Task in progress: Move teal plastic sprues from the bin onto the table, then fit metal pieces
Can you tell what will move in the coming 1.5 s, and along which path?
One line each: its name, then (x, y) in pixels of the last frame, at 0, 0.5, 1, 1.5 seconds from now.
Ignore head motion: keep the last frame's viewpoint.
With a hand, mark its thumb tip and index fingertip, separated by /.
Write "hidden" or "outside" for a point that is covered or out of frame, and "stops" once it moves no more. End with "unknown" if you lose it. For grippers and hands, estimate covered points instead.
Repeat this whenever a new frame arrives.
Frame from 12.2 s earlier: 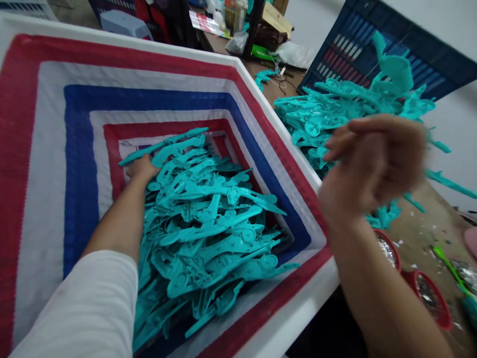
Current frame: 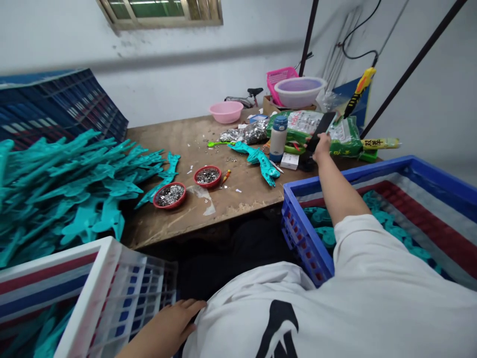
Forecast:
light blue smartphone: hidden (314, 133) (313, 133) (328, 126)
left hand: (186, 327)/(208, 307) (184, 322)/(197, 297) stops

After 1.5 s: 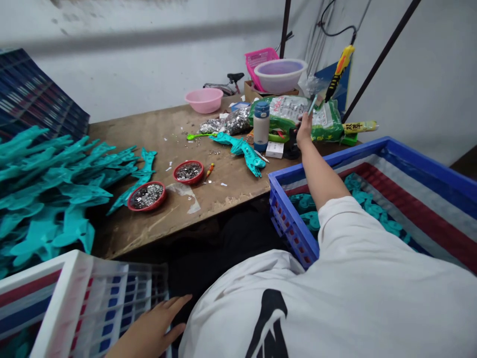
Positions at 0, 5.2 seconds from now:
light blue smartphone: (311, 109) (292, 132)
left hand: (178, 323)/(190, 296) (141, 231)/(156, 236)
right hand: (303, 109)/(299, 108) (227, 94)/(231, 98)

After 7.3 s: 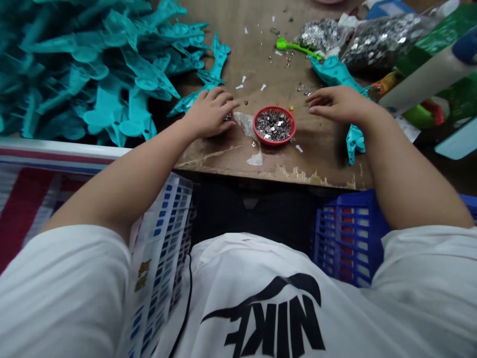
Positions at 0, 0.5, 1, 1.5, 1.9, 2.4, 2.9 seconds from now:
left hand: (233, 122)/(238, 104) (232, 121)/(237, 105) (231, 122)/(237, 111) (227, 117)/(234, 109) (227, 119)/(235, 114) (221, 116)/(228, 113) (216, 121)/(223, 121)
right hand: (307, 112)/(305, 103) (312, 113)/(309, 105) (311, 114)/(308, 106) (312, 115)/(304, 105) (305, 121)/(297, 112) (298, 131)/(288, 124) (303, 128)/(296, 119)

